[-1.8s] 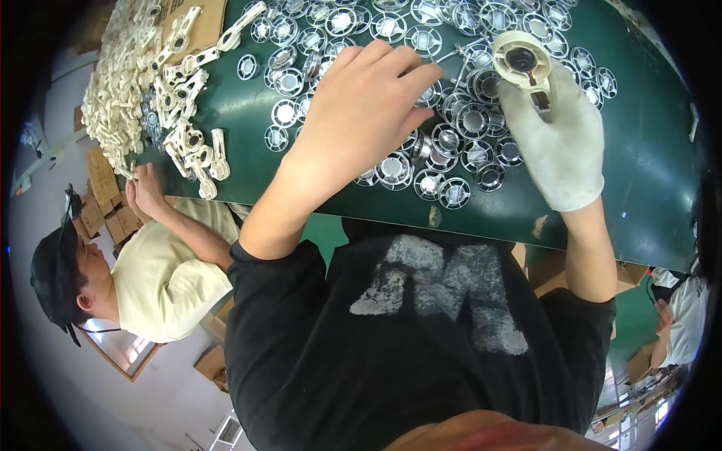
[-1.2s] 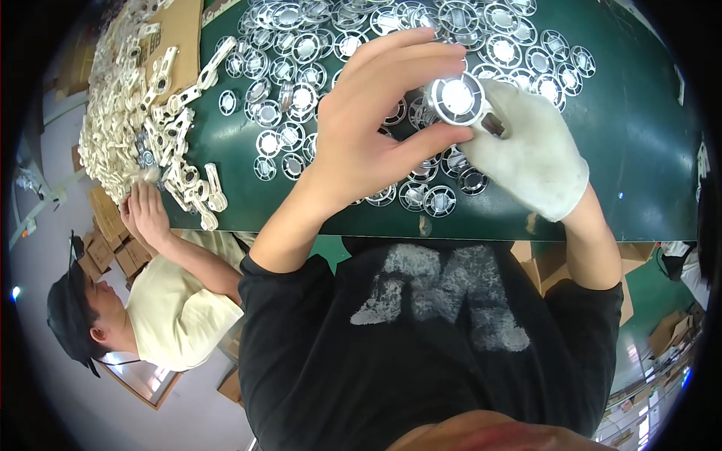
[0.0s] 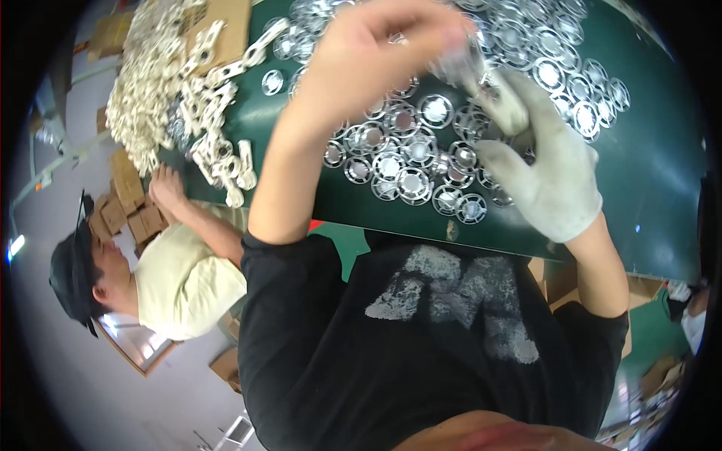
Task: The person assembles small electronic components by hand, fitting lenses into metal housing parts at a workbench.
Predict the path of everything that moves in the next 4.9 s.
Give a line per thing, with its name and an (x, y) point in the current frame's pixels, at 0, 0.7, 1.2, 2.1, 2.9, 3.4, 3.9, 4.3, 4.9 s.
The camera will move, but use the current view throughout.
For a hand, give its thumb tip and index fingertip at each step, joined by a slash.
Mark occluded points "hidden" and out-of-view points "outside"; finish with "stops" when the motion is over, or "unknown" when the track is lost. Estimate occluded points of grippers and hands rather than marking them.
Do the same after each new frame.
cream plastic fan housing: (263, 43) (260, 50) (492, 109) (525, 115) (505, 122) (501, 133) (501, 134) (499, 138) (515, 157)
round chrome grille cover: hidden hidden hidden (494, 102) (469, 95) (465, 105) (464, 109) (461, 115) (492, 160)
left hand: (453, 55)/(465, 37) (252, 59)/(250, 46) (470, 135)/(476, 74) (441, 95)/(485, 79) (478, 138)/(487, 88) (489, 147)/(483, 72) (480, 155)/(478, 60) (470, 163)/(481, 68) (493, 200)/(533, 118)
right hand: (487, 144)/(503, 77) (492, 132)/(488, 78) (506, 123)/(503, 80) (488, 116)/(487, 118) (487, 133)/(488, 120) (488, 151)/(484, 135) (491, 157)/(478, 122) (488, 162)/(475, 133) (475, 181)/(478, 160)

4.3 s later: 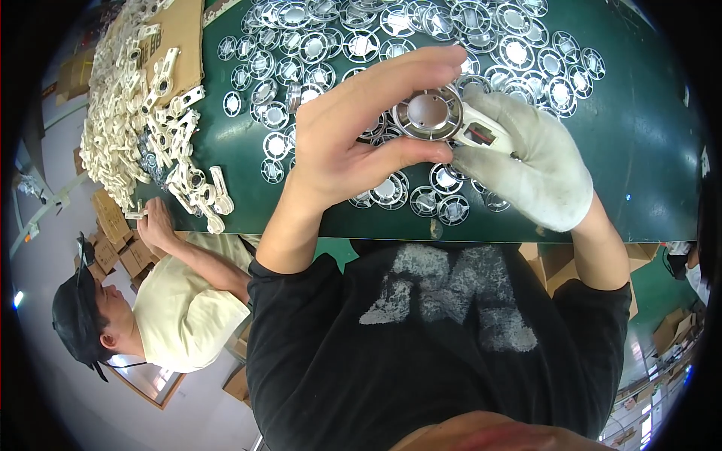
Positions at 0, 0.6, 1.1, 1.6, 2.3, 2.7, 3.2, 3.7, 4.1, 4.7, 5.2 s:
cream plastic fan housing: (472, 129) (493, 147) (482, 120) hidden hidden hidden hidden hidden hidden hidden hidden
round chrome grille cover: (428, 112) (465, 155) (474, 134) hidden hidden hidden hidden hidden hidden hidden hidden
cream plastic fan housing: hidden hidden hidden hidden (323, 79) (536, 78) (520, 76) (510, 77) (527, 74) (500, 111) (505, 121)
round chrome grille cover: hidden hidden hidden hidden hidden hidden hidden hidden (413, 6) (470, 91) (479, 101)
left hand: (442, 160)/(443, 61) (470, 196)/(503, 107) (482, 147)/(499, 104) (188, 47)/(176, 40) (333, 71)/(289, 62) outside outside outside (426, 27)/outside (488, 130)/(476, 62) (472, 126)/(501, 76)
right hand: (461, 158)/(446, 128) (450, 179)/(451, 155) (470, 139)/(476, 111) (478, 114)/(466, 72) (453, 161)/(454, 73) (500, 73)/(503, 49) (482, 81)/(493, 46) (483, 83)/(490, 49) (499, 74)/(504, 39) (480, 132)/(469, 105) (482, 134)/(474, 109)

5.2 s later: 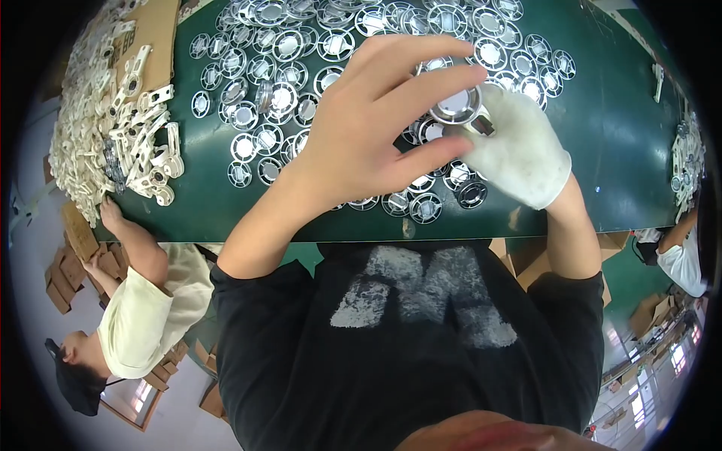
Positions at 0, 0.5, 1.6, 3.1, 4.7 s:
cream plastic fan housing: (478, 120) (482, 125) outside hidden hidden
round chrome grille cover: (453, 99) (452, 101) outside hidden hidden
cream plastic fan housing: hidden hidden hidden (457, 86) (463, 123)
left hand: (447, 123)/(480, 74) (454, 136)/(470, 67) outside (429, 193)/(405, 144) (433, 135)/(446, 73)
right hand: (456, 132)/(447, 108) (459, 140)/(440, 112) (445, 109)/(455, 45) (433, 102)/(428, 72) (448, 128)/(448, 93)

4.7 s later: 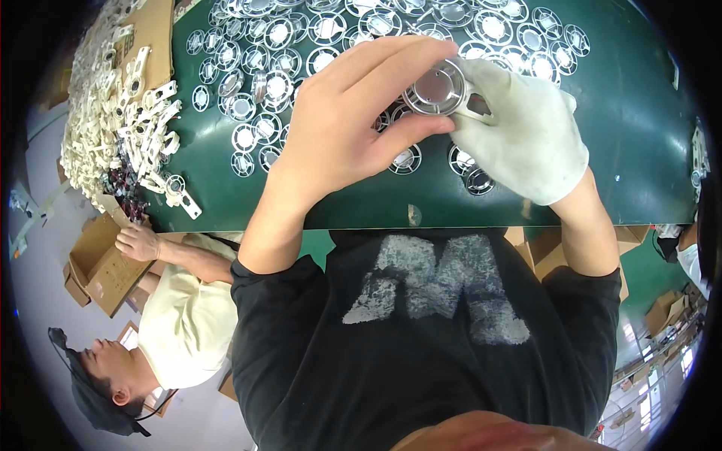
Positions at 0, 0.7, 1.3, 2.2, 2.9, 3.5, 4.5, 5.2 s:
round chrome grille cover: (433, 87) (442, 112) hidden hidden hidden hidden hidden hidden
cream plastic fan housing: hidden hidden hidden hidden (515, 75) (486, 55) (476, 116) (450, 104)
round chrome grille cover: hidden hidden hidden hidden hidden (441, 123) (434, 101) (429, 115)
left hand: (437, 118)/(445, 50) (458, 147)/(472, 63) outside (146, 163)/(140, 144) (445, 157)/(453, 83) (442, 155)/(445, 81) (447, 140)/(436, 63) (451, 123)/(469, 83)
right hand: (455, 110)/(452, 72) (430, 129)/(438, 113) (471, 79)/(464, 29) (459, 83)/(446, 49) (513, 12)/(481, 42) (464, 69)/(459, 52) (463, 135)/(444, 106) (424, 125)/(432, 93)

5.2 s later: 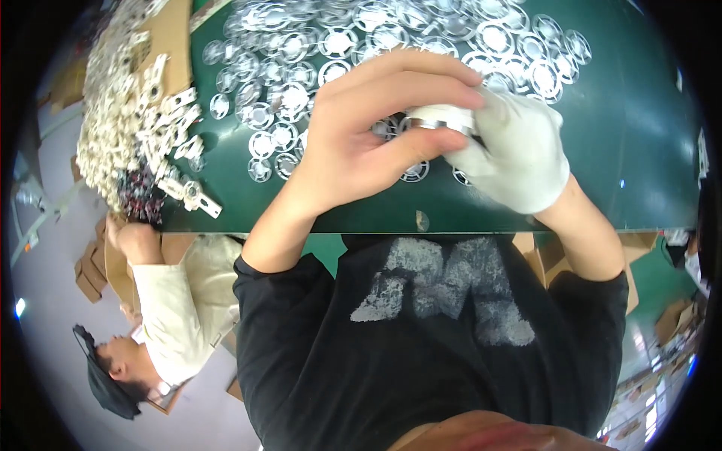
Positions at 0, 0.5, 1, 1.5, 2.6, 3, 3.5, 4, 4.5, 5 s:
cream plastic fan housing: hidden hidden (191, 148) (469, 155) (472, 104) (477, 104) (472, 121) (453, 103) hidden hidden
round chrome grille cover: hidden hidden hidden hidden (436, 96) (438, 91) (459, 133) (424, 110) hidden hidden
left hand: (457, 134)/(473, 98) outside (205, 134)/(181, 144) (452, 193)/(468, 120) (438, 96)/(434, 60) (447, 121)/(438, 58) (461, 157)/(487, 101) (424, 89)/(444, 62) (195, 18)/(196, 9) (199, 120)/(183, 115)
right hand: (433, 135)/(442, 105) (452, 106)/(444, 63) (463, 103)/(450, 68) (461, 125)/(436, 75) (469, 108)/(460, 76) (472, 113)/(462, 73) (443, 161)/(440, 135) (439, 131)/(457, 101) (452, 117)/(443, 86) (454, 115)/(445, 87)

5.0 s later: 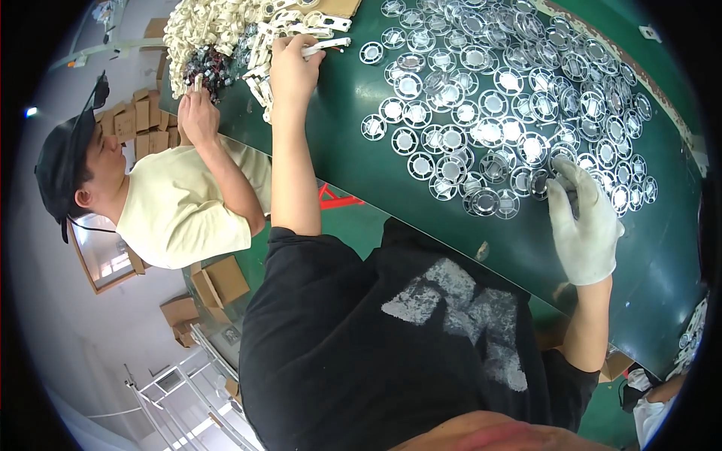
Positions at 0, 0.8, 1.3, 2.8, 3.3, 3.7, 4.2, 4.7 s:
cream plastic fan housing: (319, 46) (566, 175) (558, 178) (559, 154) hidden hidden hidden hidden
round chrome grille cover: hidden hidden (506, 184) (548, 113) hidden hidden hidden hidden
cream plastic fan housing: hidden (502, 82) (502, 82) (502, 82) (502, 82) (531, 89) (580, 170) (568, 170)
left hand: (323, 52)/(312, 38) (508, 188)/(540, 158) (499, 206)/(522, 162) (563, 94)/(563, 95) (499, 38)/(493, 21) (502, 82)/(513, 67) (471, 133)/(503, 130) (492, 145)/(517, 134)
right hand: (554, 185)/(561, 162) (548, 181)/(563, 152) (550, 181)/(563, 158) (542, 197)/(565, 163) (550, 189)/(563, 166) (558, 175)/(573, 143) (565, 174)/(585, 151) (556, 176)/(576, 157)

